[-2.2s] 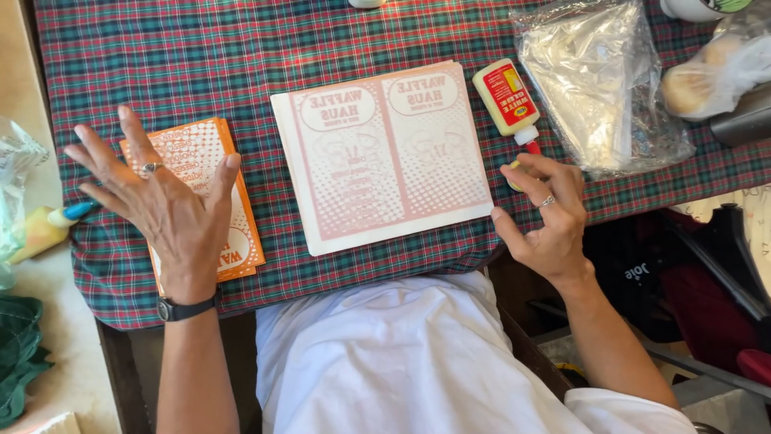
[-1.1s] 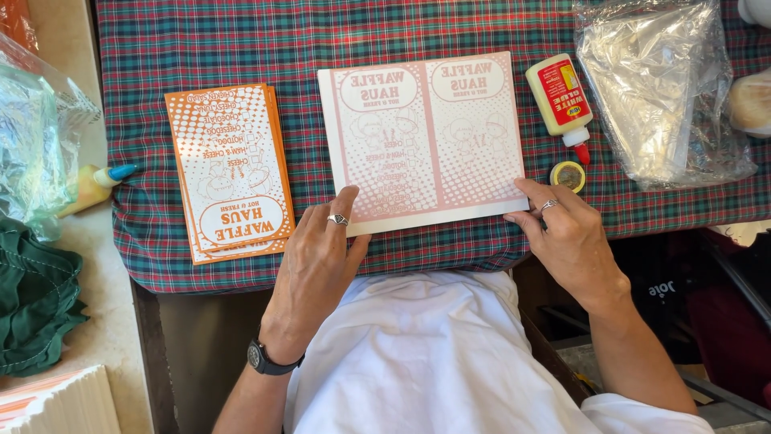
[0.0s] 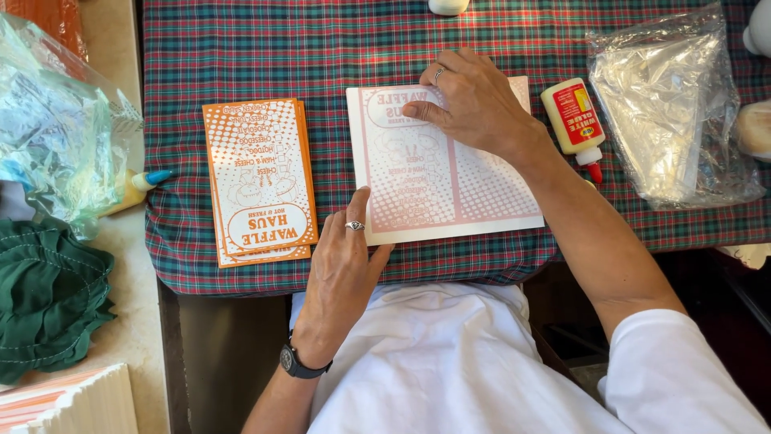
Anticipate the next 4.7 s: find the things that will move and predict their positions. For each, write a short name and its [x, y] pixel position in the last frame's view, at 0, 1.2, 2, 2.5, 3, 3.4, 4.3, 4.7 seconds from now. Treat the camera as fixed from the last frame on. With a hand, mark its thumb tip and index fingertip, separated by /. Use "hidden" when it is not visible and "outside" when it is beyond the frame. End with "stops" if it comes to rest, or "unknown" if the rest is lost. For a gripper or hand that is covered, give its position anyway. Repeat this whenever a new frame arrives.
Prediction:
left hand: [390, 236]/[366, 191] [401, 260]/[365, 180] [389, 255]/[359, 193] [385, 251]/[371, 205] [392, 238]/[383, 225] [391, 239]/[385, 227] [380, 229]/[383, 228] [388, 232]/[382, 231]
right hand: [408, 111]/[425, 86] [473, 147]/[486, 93] [448, 126]/[465, 69] [529, 232]/[539, 197] [527, 228]/[534, 202] [525, 237]/[542, 200] [459, 226]/[455, 221] [457, 224]/[457, 222]

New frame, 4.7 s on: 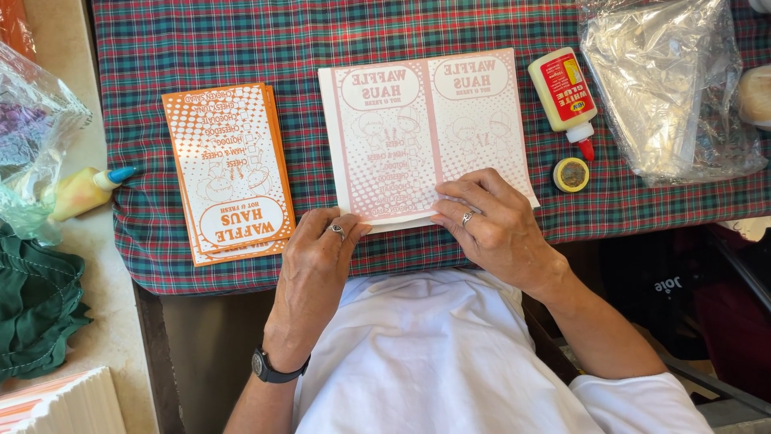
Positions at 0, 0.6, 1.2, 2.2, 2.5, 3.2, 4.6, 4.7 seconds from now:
left hand: [363, 222]/[357, 220] [363, 224]/[355, 218] [363, 234]/[350, 219] [355, 212]/[349, 219] [353, 213]/[348, 218] [374, 234]/[382, 220] [432, 268]/[433, 202] [431, 274]/[435, 202]
right hand: [434, 210]/[434, 208] [433, 208]/[434, 211] [432, 209]/[436, 212] [431, 196]/[431, 197] [432, 198]/[430, 199] [433, 201]/[433, 200] [463, 196]/[464, 196] [460, 198]/[464, 195]

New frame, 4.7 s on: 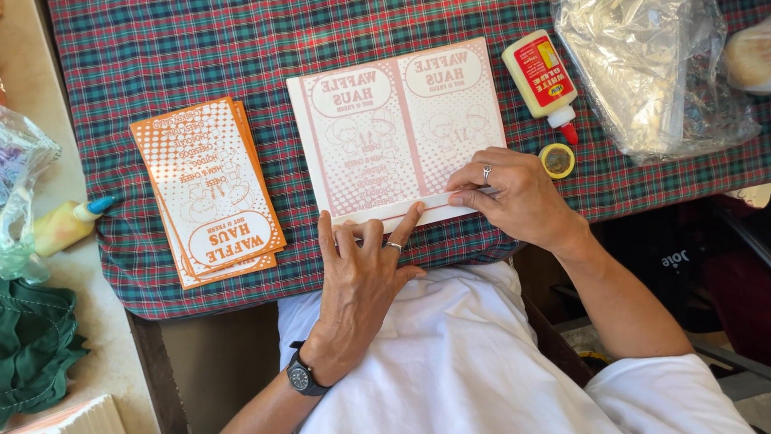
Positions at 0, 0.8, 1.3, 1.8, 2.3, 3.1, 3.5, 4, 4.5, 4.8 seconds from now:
small yellow tape roll: [555, 160] [555, 160] [555, 160] [555, 160] [556, 161] [513, 189] [505, 188] [483, 193] [429, 212] [401, 217]
left hand: [426, 272]/[421, 201] [422, 272]/[421, 200] [421, 272]/[421, 198] [421, 271]/[424, 196] [419, 271]/[421, 198] [410, 271]/[411, 196] [407, 272]/[409, 199] [410, 273]/[383, 214] [414, 263]/[382, 206] [413, 262]/[381, 208]
right hand: [447, 194]/[450, 191] [463, 193]/[474, 186] [476, 191]/[483, 184] [481, 187]/[500, 171] [538, 160]/[550, 154] [499, 205]/[501, 184] [492, 202]/[495, 184] [474, 210]/[472, 189] [416, 232]/[416, 183] [389, 235]/[387, 183]

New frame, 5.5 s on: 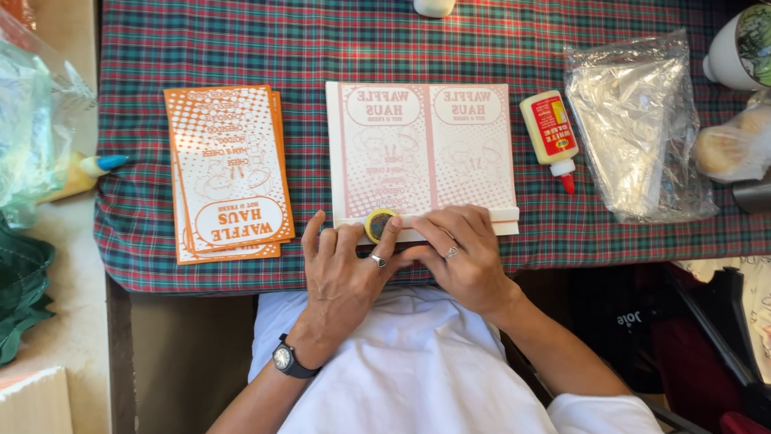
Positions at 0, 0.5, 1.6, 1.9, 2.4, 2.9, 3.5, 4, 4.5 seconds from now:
small yellow tape roll: [382, 225] [358, 220] [323, 215] [370, 220] [411, 221] [485, 198] [509, 225] [559, 210] [559, 211]
left hand: [411, 254]/[396, 218] [370, 235]/[364, 219] [331, 224]/[326, 208] [380, 240]/[381, 231] [411, 247]/[408, 228] [400, 248]/[389, 225] [396, 244]/[388, 221] [372, 230]/[373, 233] [381, 222]/[384, 233]
right hand: [402, 248]/[411, 220] [419, 237]/[413, 224] [418, 235]/[412, 224] [421, 235]/[417, 227] [422, 246]/[424, 209] [471, 206]/[487, 193] [493, 236]/[505, 215] [549, 218]/[554, 200] [433, 216]/[426, 218]

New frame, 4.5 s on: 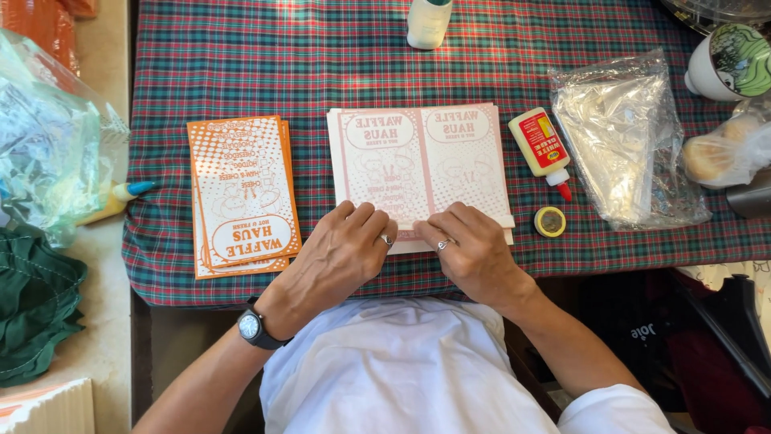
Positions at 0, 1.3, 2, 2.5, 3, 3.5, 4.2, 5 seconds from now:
pale pink Waffle Haus printed sheet: [419, 172] [403, 153] stops
left hand: [374, 232]/[377, 242] [406, 244]/[408, 251] [460, 231]/[450, 226] [459, 221]/[449, 224] [459, 219]/[452, 222] [459, 218]/[451, 223] [455, 221]/[451, 211] [451, 238]/[445, 215]
right hand: [423, 226]/[416, 228] [479, 222]/[476, 221] [471, 223]/[471, 225] [480, 216]/[478, 218] [479, 217]/[481, 221] [476, 218]/[484, 225] [476, 221]/[493, 220] [477, 253]/[468, 231]

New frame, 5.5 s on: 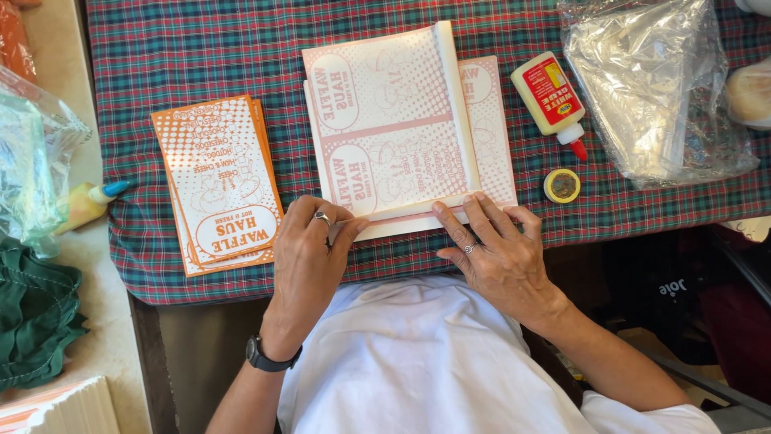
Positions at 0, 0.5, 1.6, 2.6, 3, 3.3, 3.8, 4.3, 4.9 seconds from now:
pale pink Waffle Haus printed sheet: [390, 123] [386, 125] [391, 124] [408, 122] [389, 126] [391, 127] [393, 121] [390, 129] [385, 127]
small yellow tape roll: [561, 186] [561, 186] [561, 186] [561, 186] [507, 192] [462, 197] [374, 207] [373, 208] [360, 206]
left hand: [363, 217]/[347, 225] [352, 214]/[340, 228] [331, 206]/[326, 209] [458, 182]/[427, 149] [571, 202]/[572, 200] [527, 199]/[554, 177] [384, 232]/[385, 208] [381, 230]/[384, 211] [376, 228]/[375, 206]
right hand: [437, 249]/[431, 209] [432, 246]/[426, 208] [433, 243]/[428, 206] [438, 242]/[434, 215] [442, 245]/[438, 215] [431, 249]/[454, 188] [438, 243]/[428, 213] [438, 246]/[424, 217] [470, 232]/[472, 190]

